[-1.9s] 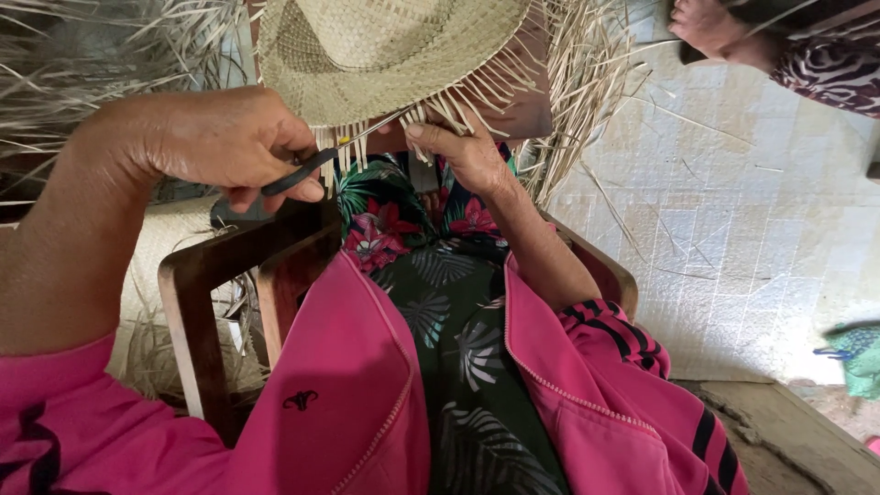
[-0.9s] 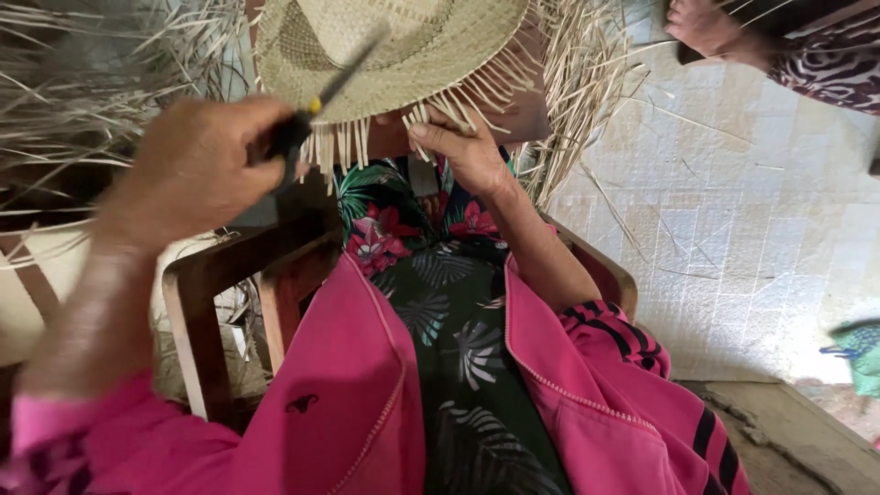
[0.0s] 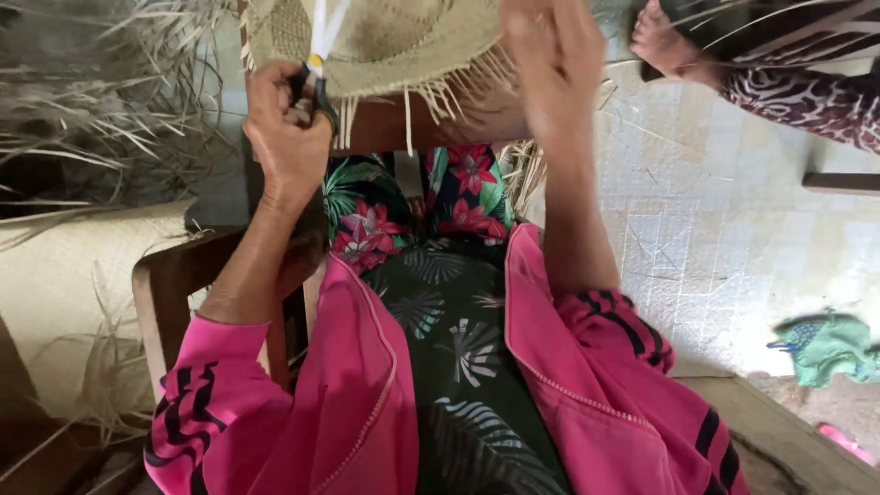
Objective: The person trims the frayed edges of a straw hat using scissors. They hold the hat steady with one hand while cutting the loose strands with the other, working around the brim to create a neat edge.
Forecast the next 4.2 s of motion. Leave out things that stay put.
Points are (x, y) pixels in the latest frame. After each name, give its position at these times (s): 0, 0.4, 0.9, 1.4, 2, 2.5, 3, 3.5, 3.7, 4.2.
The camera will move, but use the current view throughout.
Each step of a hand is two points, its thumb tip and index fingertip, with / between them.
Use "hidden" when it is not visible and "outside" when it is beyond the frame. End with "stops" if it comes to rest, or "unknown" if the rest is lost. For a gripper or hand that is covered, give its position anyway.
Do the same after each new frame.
black-handled scissors: (315, 69) (298, 75) (310, 76) (320, 109) (331, 146) (338, 123) (344, 112) (343, 128) (346, 126) (362, 118)
woven straw hat: (378, 21) (375, 28) (377, 28) (385, 25) (386, 16) (390, 21) (391, 24) (394, 31) stops
left hand: (317, 102)/(298, 76) (304, 108)/(283, 81) (314, 101)/(294, 80) (326, 159)/(330, 138) (314, 196)/(280, 200) (314, 162)/(292, 173) (318, 151)/(292, 162) (315, 168)/(307, 175) (320, 166)/(298, 174) (341, 157)/(317, 164)
right hand: (524, 39)/(506, 76) (431, 114)/(405, 119) (411, 106)/(387, 108) (425, 97)/(415, 103) (420, 99)/(407, 108) (417, 106)/(410, 115) (421, 101)/(412, 114) (422, 110)/(425, 120) stops

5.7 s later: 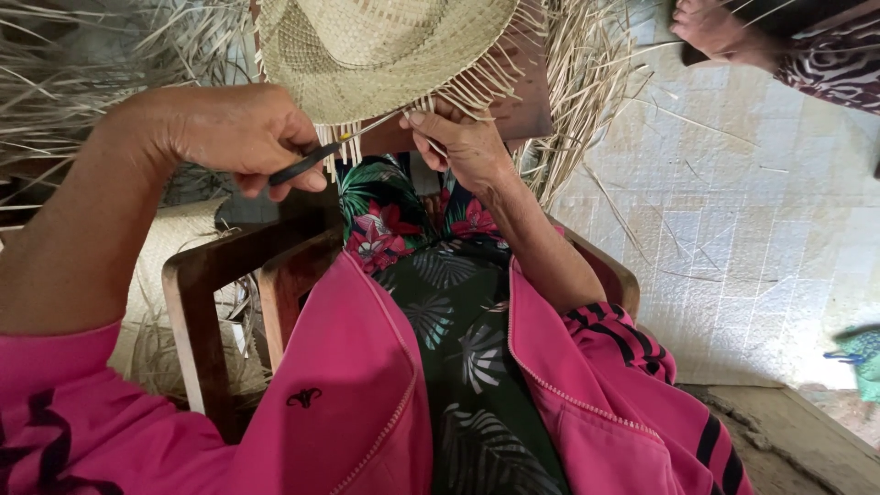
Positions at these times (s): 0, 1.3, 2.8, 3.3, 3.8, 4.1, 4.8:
black-handled scissors: (338, 143) (315, 155) (340, 139) (350, 132) (315, 149) (311, 139) (314, 146)
woven straw hat: (382, 36) (378, 36) (382, 38) (379, 36) (378, 33) (379, 26) (375, 18)
left hand: (321, 186)/(294, 193) (273, 182)/(275, 209) (320, 177)/(287, 187) (337, 167)/(303, 180) (292, 189)/(264, 202) (289, 191)/(254, 205) (293, 196)/(260, 209)
right hand: (412, 115)/(420, 134) (402, 122)/(397, 145) (406, 120)/(402, 138) (405, 124)/(407, 144) (406, 119)/(405, 138) (405, 123)/(396, 125) (403, 129)/(392, 136)

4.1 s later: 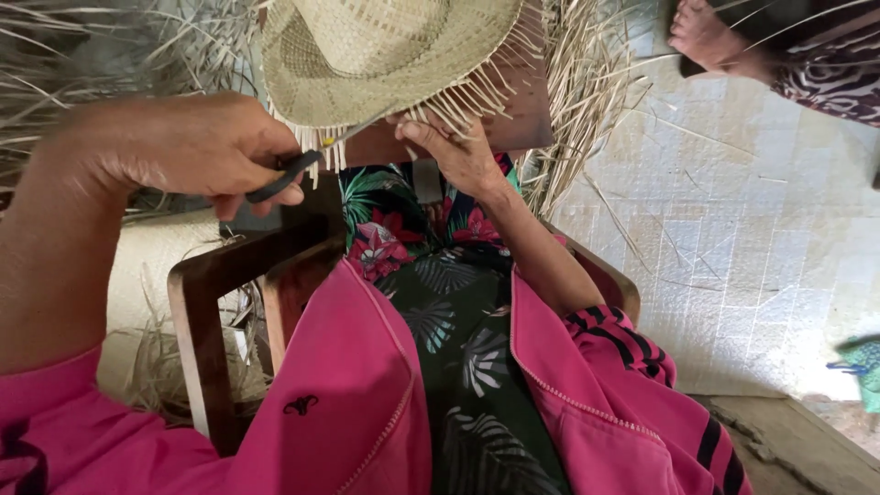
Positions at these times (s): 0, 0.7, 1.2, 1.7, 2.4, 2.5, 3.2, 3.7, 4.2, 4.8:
black-handled scissors: (320, 148) (324, 155) (334, 145) (345, 136) (338, 138) (339, 138) (343, 137) (368, 77) (327, 89) (322, 94)
woven straw hat: (388, 40) (383, 33) (384, 34) (389, 32) (384, 26) (384, 25) (393, 21) (389, 20) (382, 28) (374, 33)
left hand: (298, 198)/(265, 212) (303, 203)/(271, 216) (317, 191)/(285, 201) (330, 180)/(297, 191) (297, 162)/(306, 194) (306, 163)/(308, 192) (309, 171)/(301, 190) (337, 114)/(338, 68) (343, 108)/(317, 87) (343, 113)/(315, 91)

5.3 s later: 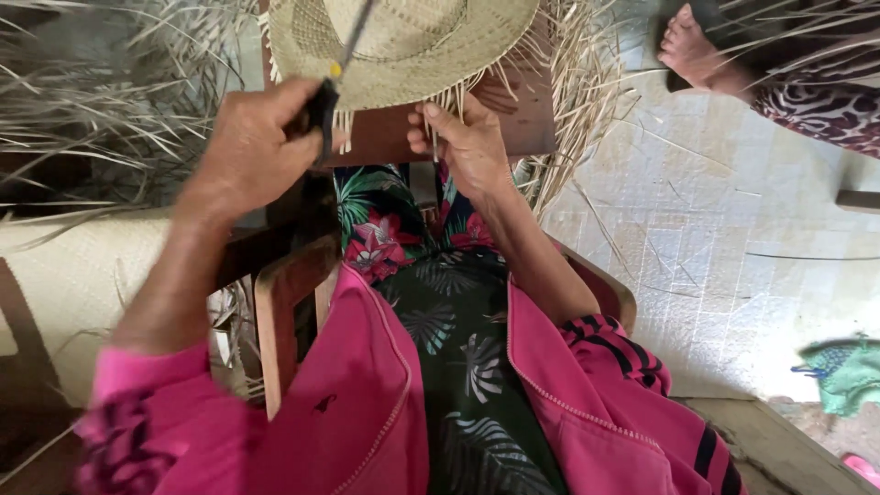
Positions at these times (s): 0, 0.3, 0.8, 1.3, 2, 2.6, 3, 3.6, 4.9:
black-handled scissors: (333, 78) (344, 155) (352, 138) (357, 128) (355, 135) (355, 137) (358, 139) (371, 131) (370, 136)
left hand: (329, 127)/(327, 115) (335, 207)/(299, 221) (339, 180)/(308, 189) (341, 165)/(308, 177) (332, 177)/(314, 186) (332, 179)/(311, 187) (338, 180)/(318, 188) (353, 168)/(322, 175) (349, 173)/(329, 186)
right hand: (425, 109)/(420, 105) (418, 108)/(415, 112) (421, 116)/(459, 130) (426, 119)/(458, 138) (426, 117)/(453, 135) (427, 118)/(441, 131) (429, 120)/(456, 134) (429, 123)/(452, 140) (418, 128)/(420, 144)

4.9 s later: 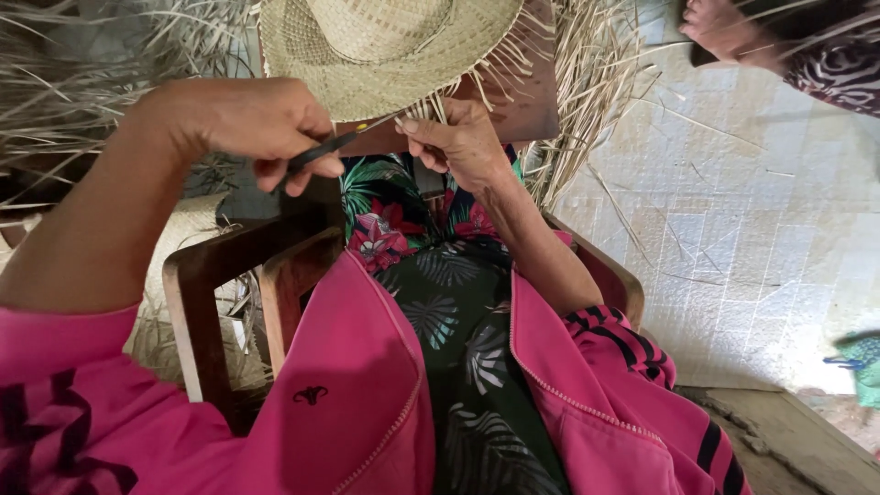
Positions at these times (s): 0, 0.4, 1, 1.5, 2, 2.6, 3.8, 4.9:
black-handled scissors: (353, 132) (325, 151) (337, 144) (352, 134) (333, 152) (340, 143) (338, 151) (351, 136)
left hand: (334, 170)/(314, 184) (300, 195)/(284, 206) (320, 185)/(297, 192) (333, 177)/(311, 187) (314, 195)/(289, 205) (323, 186)/(300, 198) (322, 193)/(299, 205) (333, 178)/(315, 189)
right hand: (405, 122)/(408, 138) (406, 120)/(406, 130) (400, 127)/(398, 133) (401, 128)/(399, 138) (397, 129)/(398, 143) (396, 131)/(394, 140) (393, 138)/(392, 149) (400, 138)/(402, 155)

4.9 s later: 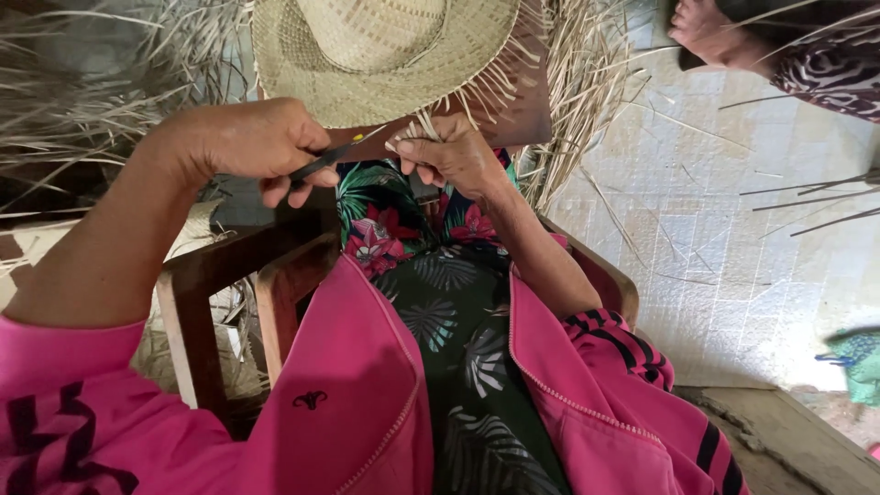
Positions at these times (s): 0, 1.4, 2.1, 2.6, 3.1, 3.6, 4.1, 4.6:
black-handled scissors: (349, 144) (327, 91) (329, 82) (345, 179) (346, 150) (349, 138) stops
left hand: (332, 185)/(314, 196) (340, 116)/(315, 99) (346, 121)/(330, 88) (340, 224)/(316, 237) (341, 193)/(309, 206) (340, 178)/(308, 186) (349, 173)/(313, 178) (340, 170)/(323, 181)
right hand: (398, 146)/(400, 162) (418, 132)/(411, 125) (410, 123)/(405, 127) (415, 114)/(420, 124) (413, 116)/(417, 128) (413, 116)/(421, 131) stops

